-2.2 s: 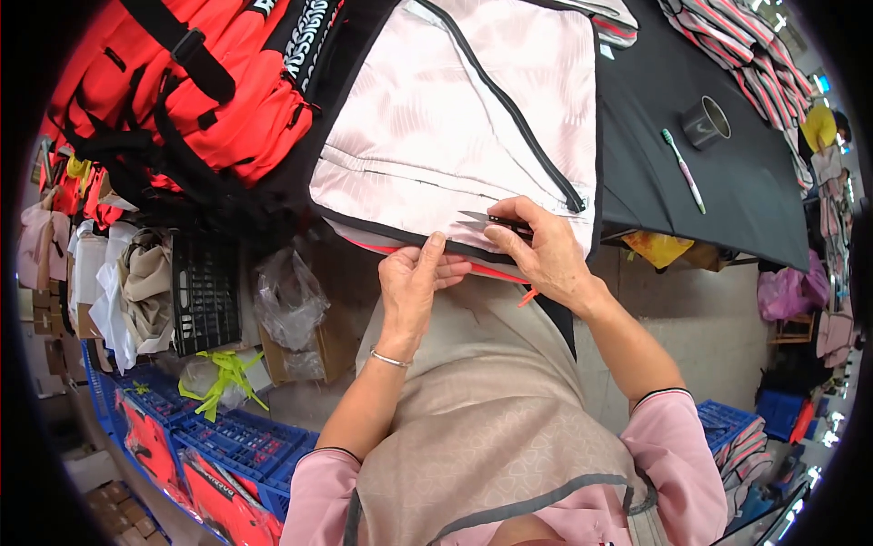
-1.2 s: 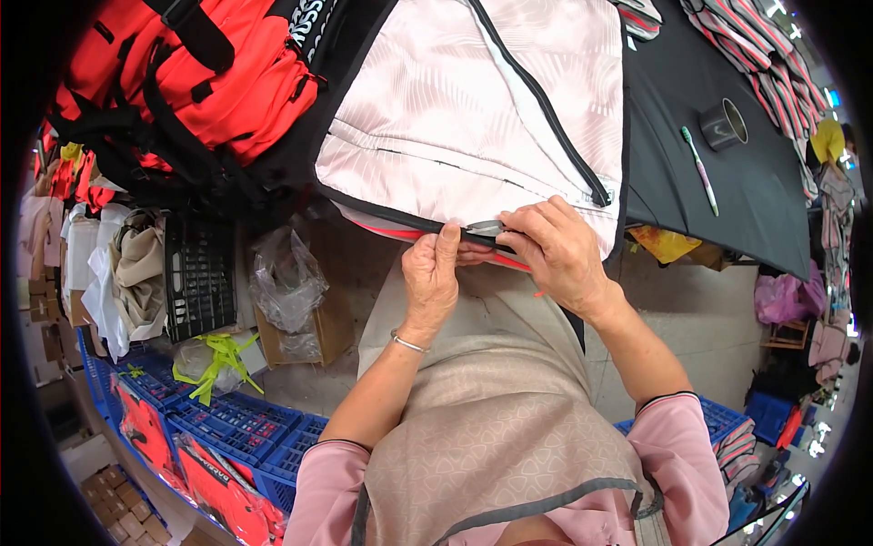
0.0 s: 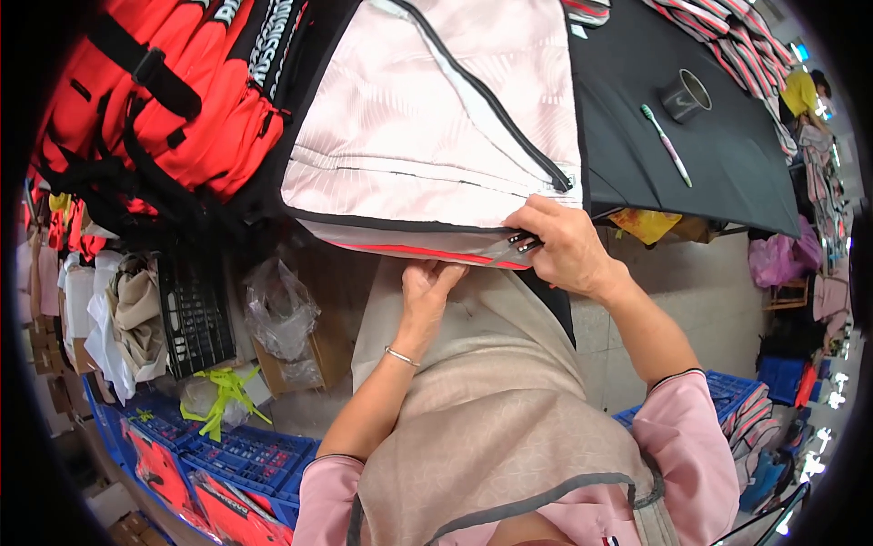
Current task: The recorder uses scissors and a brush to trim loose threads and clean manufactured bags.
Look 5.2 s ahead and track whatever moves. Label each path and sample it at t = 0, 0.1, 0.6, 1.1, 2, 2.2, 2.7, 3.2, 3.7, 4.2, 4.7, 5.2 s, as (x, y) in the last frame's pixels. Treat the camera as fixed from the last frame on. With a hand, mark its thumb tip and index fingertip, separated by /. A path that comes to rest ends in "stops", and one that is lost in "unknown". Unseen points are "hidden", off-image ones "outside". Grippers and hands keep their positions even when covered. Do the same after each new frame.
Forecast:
pink patterned bag with black trim: (439, 116) (439, 105) (410, 16) (424, 34) (382, 61) (412, 80) (434, 95) (439, 136) (453, 146) (454, 141) (455, 146) (452, 138)
black thread snips with orange cord: (516, 244) (538, 217) outside outside outside (516, 129) (652, 90) (566, 254) (418, 214) (428, 239) (428, 236) (424, 221)
left hand: (463, 260)/(460, 245) (459, 246)/(461, 234) (532, 144)/(494, 118) (428, 118)/(409, 94) (402, 235)/(394, 194) (307, 179)/(266, 151) (294, 239)/(264, 212) (321, 209)/(331, 203) (378, 263)/(374, 235) (394, 267)/(391, 234) (394, 270)/(390, 238) (375, 253)/(362, 230)
right hand: (523, 245)/(513, 223) (523, 229)/(521, 209) (423, 6)/(440, 20) (374, 81)/(404, 45) (471, 1)/(484, 5) (472, 151)/(483, 142) (620, 94)/(621, 110) (557, 282)/(544, 262) (417, 223)/(419, 199) (436, 252)/(445, 235) (437, 249)/(450, 233) (426, 222)/(431, 209)

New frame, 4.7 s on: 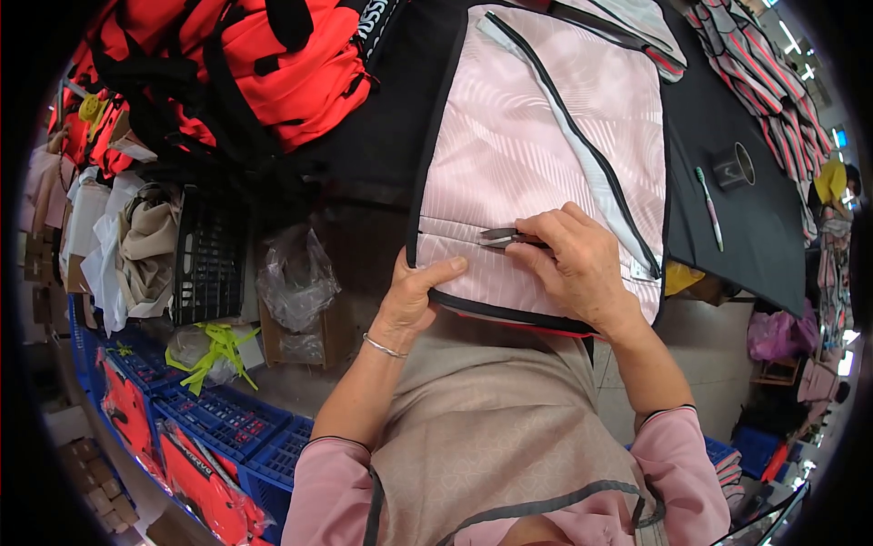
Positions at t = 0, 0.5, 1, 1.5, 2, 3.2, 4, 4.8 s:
pink patterned bag with black trim: (548, 161) (540, 152) (538, 138) (491, 138) (497, 142) (499, 141) (508, 142) (508, 147)
black thread snips with orange cord: (510, 238) (503, 222) (531, 192) (586, 219) (568, 232) (516, 216) (566, 253) (567, 255)
left hand: (462, 263)/(460, 231) (440, 241)/(426, 215) (520, 294)/(522, 285) (427, 224)/(440, 215) (477, 251)/(467, 232) (468, 231)/(479, 221) (518, 273)/(526, 255) (516, 271)/(529, 258)
right hand: (515, 252)/(533, 241) (504, 224)/(512, 213) (505, 196)/(519, 170) (573, 219)/(576, 213) (560, 243)/(567, 220) (518, 225)/(536, 218) (564, 264)/(581, 248) (571, 262)/(584, 254)

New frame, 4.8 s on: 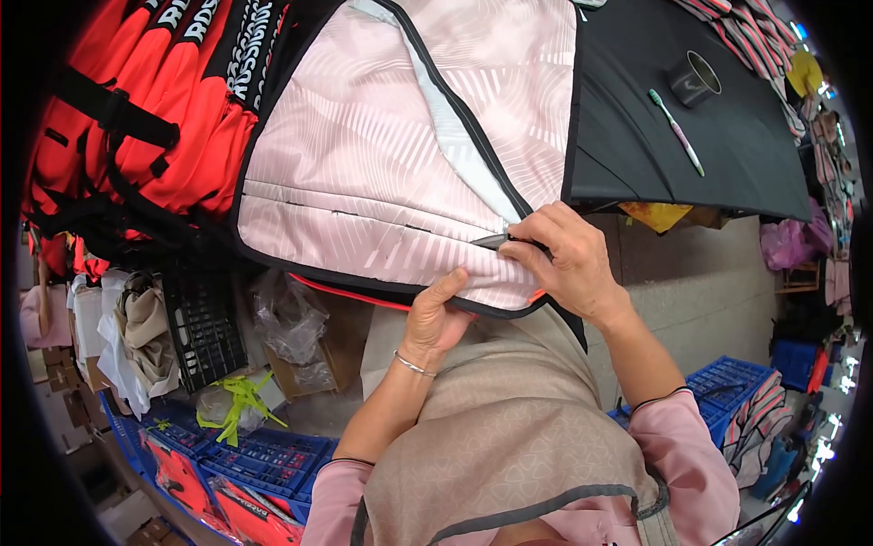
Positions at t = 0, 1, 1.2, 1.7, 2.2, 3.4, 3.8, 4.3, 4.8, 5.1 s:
pink patterned bag with black trim: (416, 143) (419, 143) (421, 153) (419, 148) (426, 160) (438, 145) stops
black thread snips with orange cord: (505, 242) (503, 99) (512, 98) (508, 101) (474, 160) (413, 223) (416, 222) (431, 201) (372, 197) (395, 227)
left hand: (459, 271)/(476, 249) (484, 295)/(446, 237) (511, 306)/(509, 251) (346, 211)/(312, 171) (337, 257)/(287, 240) (362, 239)/(384, 219) (364, 238)/(387, 220) (361, 245)/(391, 223) (358, 251)/(391, 223) (355, 266)/(389, 231)
right hand: (511, 248)/(523, 236) (509, 100)/(510, 90) (507, 101)/(510, 92) (504, 104)/(502, 96) (449, 173)/(460, 144) (418, 238)/(431, 222) (420, 234)/(433, 221) (413, 227)/(427, 197) (373, 201)/(361, 168) (383, 249)/(369, 229)

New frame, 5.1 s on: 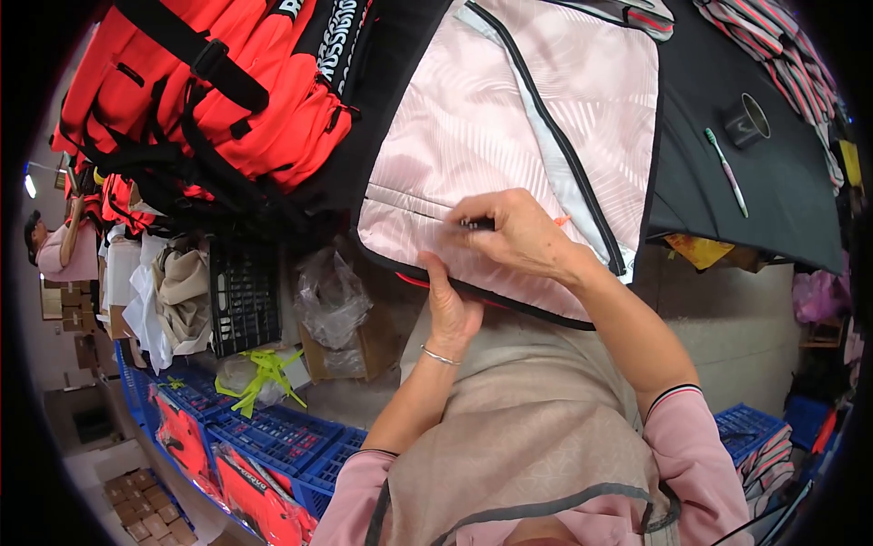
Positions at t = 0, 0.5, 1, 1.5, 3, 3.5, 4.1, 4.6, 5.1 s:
pink patterned bag with black trim: (516, 153) (512, 159) (519, 157) (560, 169) (540, 163) stops
black thread snips with orange cord: (472, 224) (632, 196) (679, 247) (646, 146) (612, 151) (695, 146) stops
green and white toothbrush: (727, 171) (727, 171) (727, 171) (727, 171) (727, 171) (727, 171) (781, 150) (753, 125) (776, 134)
left hand: (424, 255)/(457, 229) (544, 298)/(537, 272) (531, 298)/(541, 275) (551, 380)/(561, 365) (484, 86)/(483, 59) (437, 73)/(424, 72) (424, 70)/(422, 58) (424, 72)/(422, 58) (423, 65)/(419, 52)
right hand: (458, 242)/(446, 222) (607, 202)/(614, 172) (657, 237)/(666, 229) (630, 143)/(629, 141) (601, 150)/(604, 145) (696, 147)/(704, 136) (779, 177)/(782, 175) (757, 128)/(756, 123) (784, 143)/(783, 143)

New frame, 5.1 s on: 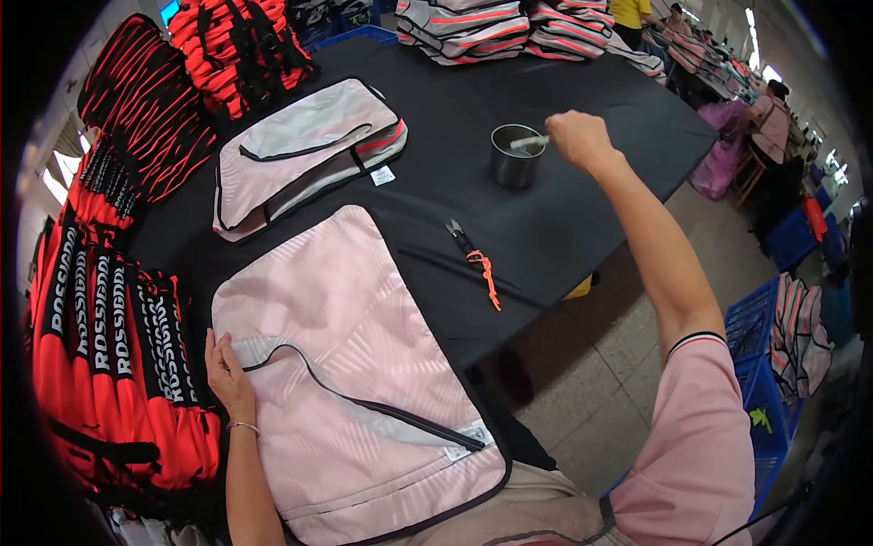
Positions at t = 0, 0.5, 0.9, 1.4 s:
green and white toothbrush: (543, 139) (537, 144) (251, 324) (239, 345)
left hand: (230, 347)/(222, 335) (243, 337)/(242, 342) (255, 358)/(251, 348) (263, 358)/(259, 347)
right hand: (560, 134)/(560, 134) (562, 149)/(556, 141) (300, 307)/(292, 299) (282, 326)/(275, 321)

